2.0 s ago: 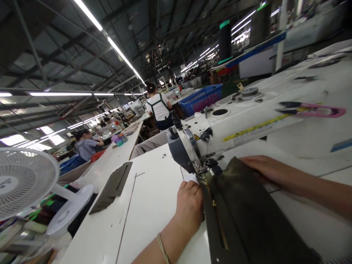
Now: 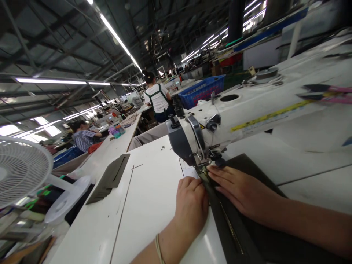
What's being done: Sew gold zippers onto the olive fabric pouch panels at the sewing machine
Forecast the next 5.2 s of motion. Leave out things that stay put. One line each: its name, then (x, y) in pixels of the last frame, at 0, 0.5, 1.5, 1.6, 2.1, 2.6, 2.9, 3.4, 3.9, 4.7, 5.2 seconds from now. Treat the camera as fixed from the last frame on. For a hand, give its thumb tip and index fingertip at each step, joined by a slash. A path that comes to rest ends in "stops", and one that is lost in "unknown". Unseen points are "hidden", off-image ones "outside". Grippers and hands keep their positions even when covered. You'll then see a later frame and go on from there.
olive pouch panel with gold zipper: (246, 219) (249, 220) (248, 211) (247, 211) (244, 199) (248, 199) (241, 193) (250, 192) (242, 181) (231, 190) (238, 174)
left hand: (201, 192)/(206, 196) (208, 188)/(213, 184) (205, 194)/(210, 184) (206, 196)/(209, 184) (208, 199)/(213, 190) (211, 193)/(214, 193) (210, 193)/(212, 189) (213, 201)/(216, 195) (208, 191)/(211, 187) (213, 205)/(216, 188) (211, 203)/(215, 187)
right hand: (222, 184)/(209, 175) (221, 187)/(207, 177) (224, 195)/(209, 180) (223, 197)/(212, 183) (220, 188)/(212, 187) (225, 193)/(211, 183) (227, 203)/(212, 188) (253, 240)/(230, 229) (238, 217)/(223, 216) (212, 169)/(209, 174) (209, 168)/(216, 174)

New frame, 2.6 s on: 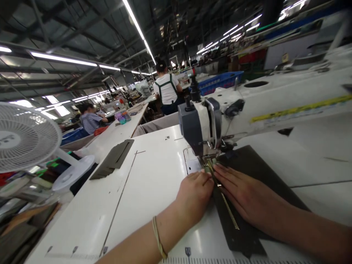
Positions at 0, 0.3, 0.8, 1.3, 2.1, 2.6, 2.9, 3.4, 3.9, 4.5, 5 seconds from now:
olive pouch panel with gold zipper: (250, 194) (244, 188) (254, 188) (247, 177) (233, 184) (243, 170) (244, 166) (240, 169) (243, 164) (238, 158) (236, 159)
left hand: (212, 184)/(214, 184) (210, 184)/(213, 181) (213, 192)/(216, 187) (208, 182)/(212, 179) (212, 195)/(217, 180) (210, 194)/(217, 179) (210, 193)/(217, 179) (208, 194)/(218, 192) (208, 190)/(218, 188) (204, 177)/(211, 175) (206, 181)/(211, 181)
right hand: (226, 186)/(212, 176) (228, 195)/(214, 180) (251, 232)/(227, 219) (239, 209)/(221, 207) (216, 162)/(212, 167) (213, 161)/(219, 168) (212, 159)/(219, 165) (232, 205)/(217, 191) (231, 191)/(214, 187) (220, 177)/(207, 171) (225, 177)/(212, 173)

